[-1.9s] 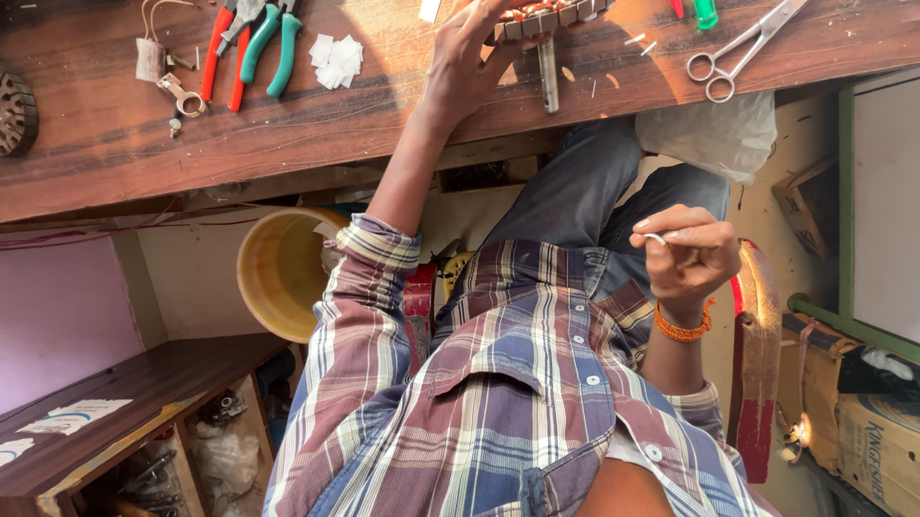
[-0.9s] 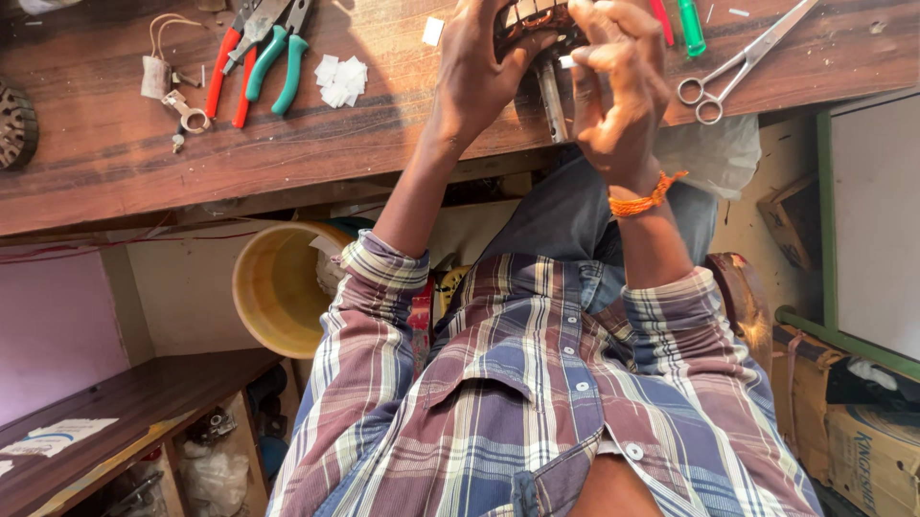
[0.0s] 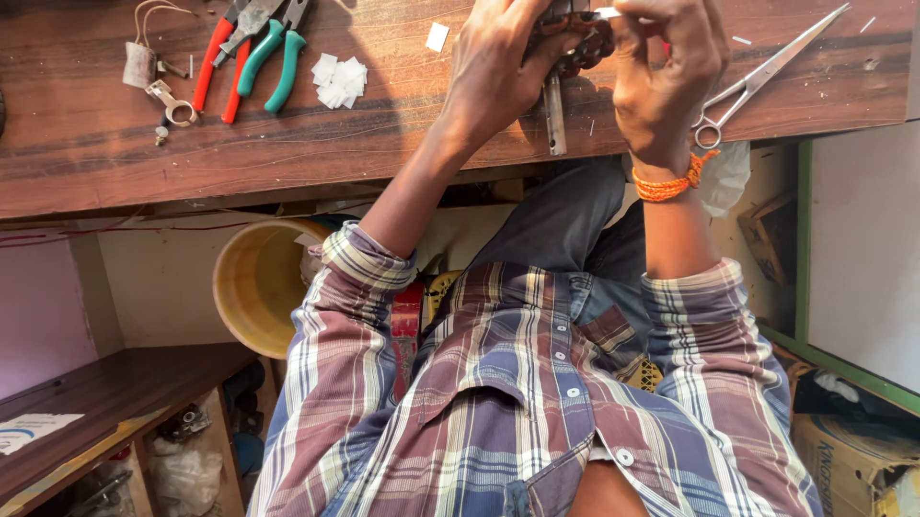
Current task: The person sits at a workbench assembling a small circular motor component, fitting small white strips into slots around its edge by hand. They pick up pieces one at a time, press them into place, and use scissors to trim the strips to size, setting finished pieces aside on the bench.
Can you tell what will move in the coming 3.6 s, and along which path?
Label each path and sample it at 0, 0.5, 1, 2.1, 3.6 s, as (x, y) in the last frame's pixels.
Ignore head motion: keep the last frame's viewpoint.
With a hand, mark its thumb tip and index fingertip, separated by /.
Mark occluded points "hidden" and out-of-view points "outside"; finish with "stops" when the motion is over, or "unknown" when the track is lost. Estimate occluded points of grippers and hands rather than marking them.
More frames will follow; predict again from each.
copper-wound motor stator with shaft: (572, 37) (573, 38) (569, 41) (565, 37) (570, 87)
small white insulation strip: (607, 13) (584, 28) (574, 22) (582, 46) (581, 102)
left hand: (572, 40)/(558, 1) (576, 43)/(562, 3) (577, 41)/(559, 15) (573, 55)/(564, 14) (582, 117)/(562, 70)
right hand: (615, 10)/(623, 2) (603, 27)/(601, 24) (605, 34)/(588, 20) (601, 71)/(590, 56) (590, 107)/(599, 55)

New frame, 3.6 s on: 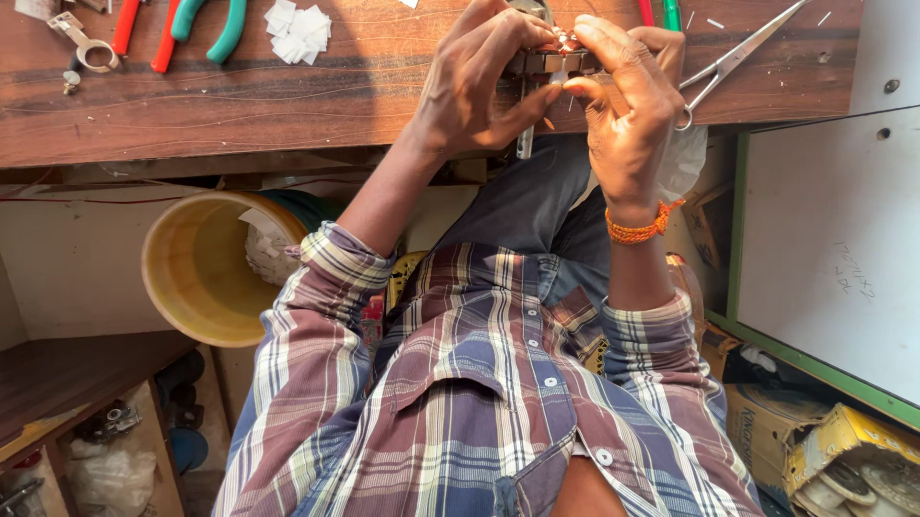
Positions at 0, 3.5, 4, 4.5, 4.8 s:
copper-wound motor stator with shaft: (549, 57) (534, 98) stops
steel scissors: (727, 63) (715, 138) (664, 161) (489, 206) (489, 204)
small white insulation strip: hidden hidden (447, 138) (466, 153) (464, 160)
left hand: (560, 91)/(543, 37) (380, 39)/outside (433, 142)/(444, 125) (457, 148)/(456, 137) (456, 152)/(454, 145)
right hand: (566, 81)/(581, 24) (700, 164)/(729, 128) (584, 213)/(593, 188) (498, 298)/(471, 252) (501, 290)/(476, 252)

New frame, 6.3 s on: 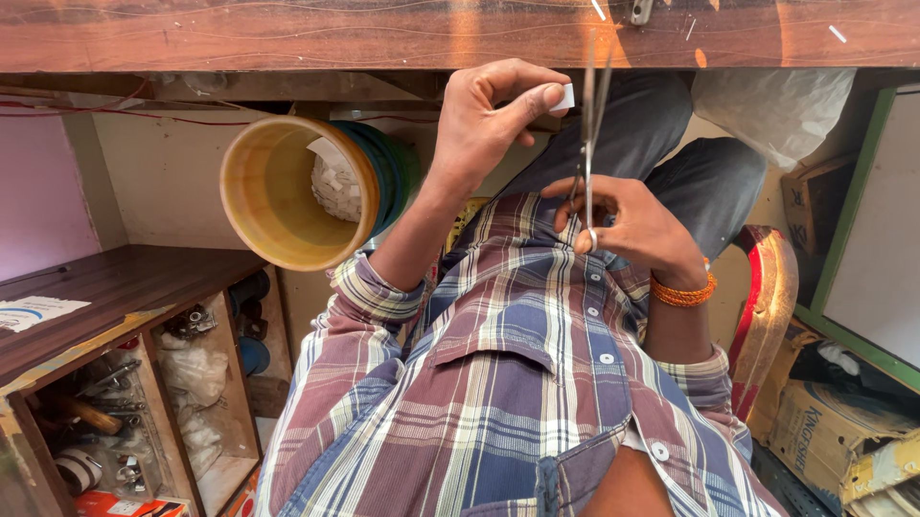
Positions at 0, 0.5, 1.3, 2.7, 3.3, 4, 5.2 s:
steel scissors: (589, 136) (572, 142) outside outside stops
small white insulation strip: (563, 96) (560, 103) (558, 94) (601, 105) (601, 74) (609, 111) (598, 180)
left hand: (554, 92)/(562, 82) (553, 93)/(556, 90) (551, 102)/(545, 95) (595, 115)/(591, 102) (594, 94)/(602, 66) (597, 113)/(598, 102) (593, 190)/(604, 156)
right hand: (569, 250)/(550, 195) (566, 245)/(553, 213) (893, 40)/(902, 8) (612, 98)/(614, 92) (618, 78)/(620, 69) (611, 117)/(625, 109) (620, 174)/(609, 169)

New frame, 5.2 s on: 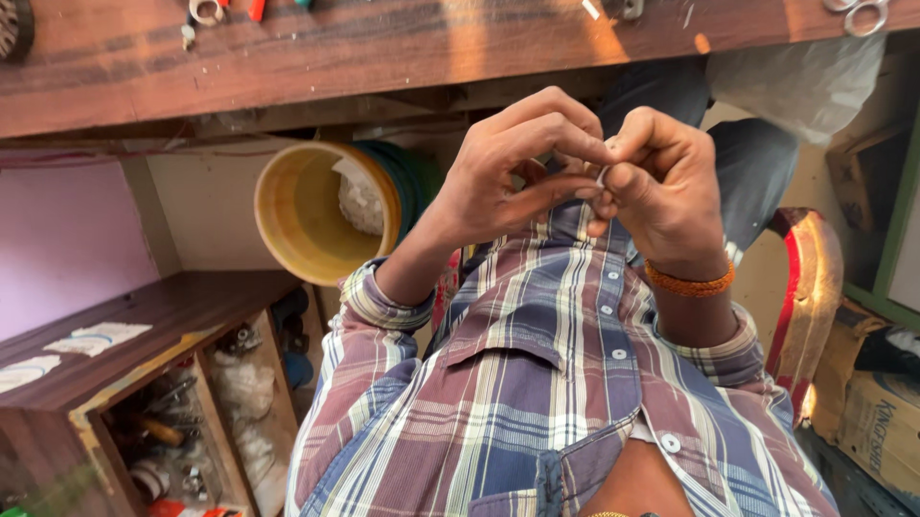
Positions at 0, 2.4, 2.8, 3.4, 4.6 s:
copper-wound motor stator with shaft: (631, 7) outside outside outside outside
small white insulation strip: (602, 175) hidden hidden outside outside
left hand: (597, 186)/(604, 151) outside outside outside outside
right hand: (624, 167)/(614, 163) outside outside outside outside

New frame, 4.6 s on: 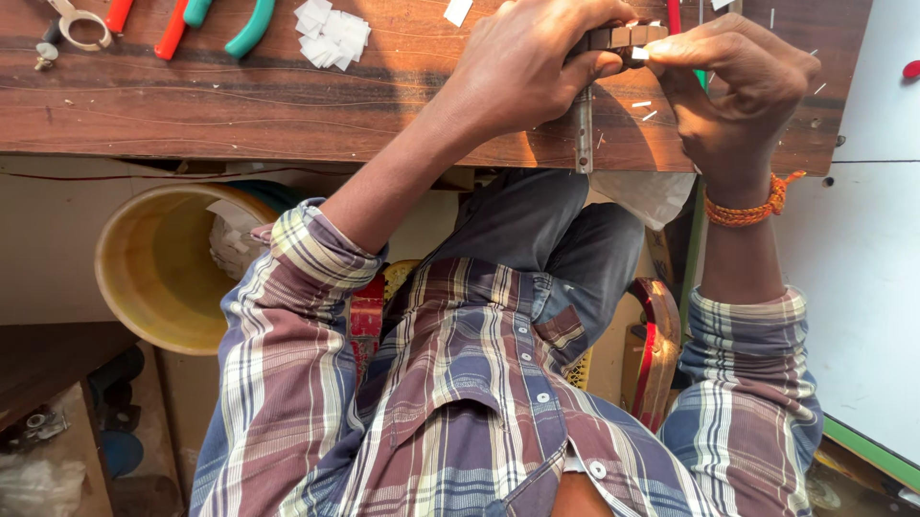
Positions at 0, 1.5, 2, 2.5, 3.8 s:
copper-wound motor stator with shaft: (618, 40) (608, 40) (589, 86) (588, 86) (597, 108)
green screwdriver: (700, 75) (700, 75) (700, 75) (700, 75) (778, 120)
small white insulation strip: (640, 53) (620, 53) (604, 103) (604, 106) hidden
left hand: (612, 66)/(626, 11) (606, 67)/(624, 9) (597, 123)/(603, 43) (599, 112)/(590, 67) (580, 154)/(596, 104)
right hand: (654, 48)/(660, 55) (628, 68)/(637, 50) (597, 110)/(630, 57) (604, 119)/(626, 66) (786, 136)/(782, 117)

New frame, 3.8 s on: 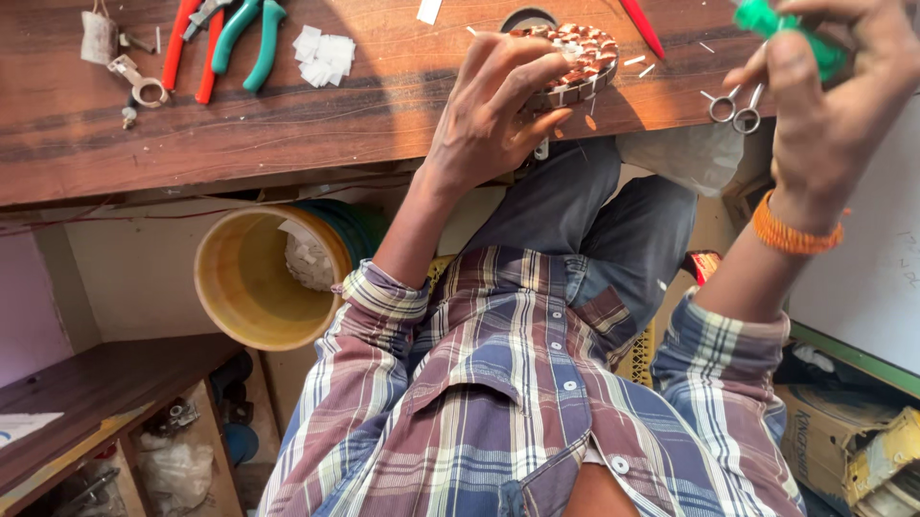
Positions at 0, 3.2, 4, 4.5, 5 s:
copper-wound motor stator with shaft: (572, 65) (558, 24) hidden hidden hidden
steel scissors: (747, 98) (759, 116) (534, 229) (517, 214) (537, 214)
left hand: (564, 116)/(557, 59) (455, 90)/(415, 33) (499, 174)/(504, 169) (493, 173)/(496, 167) (504, 179)/(509, 178)
right hand: (784, 50)/(787, 31) (766, 120)/(761, 123) (536, 324)/(509, 278) (524, 306)/(502, 270) (540, 295)/(527, 278)

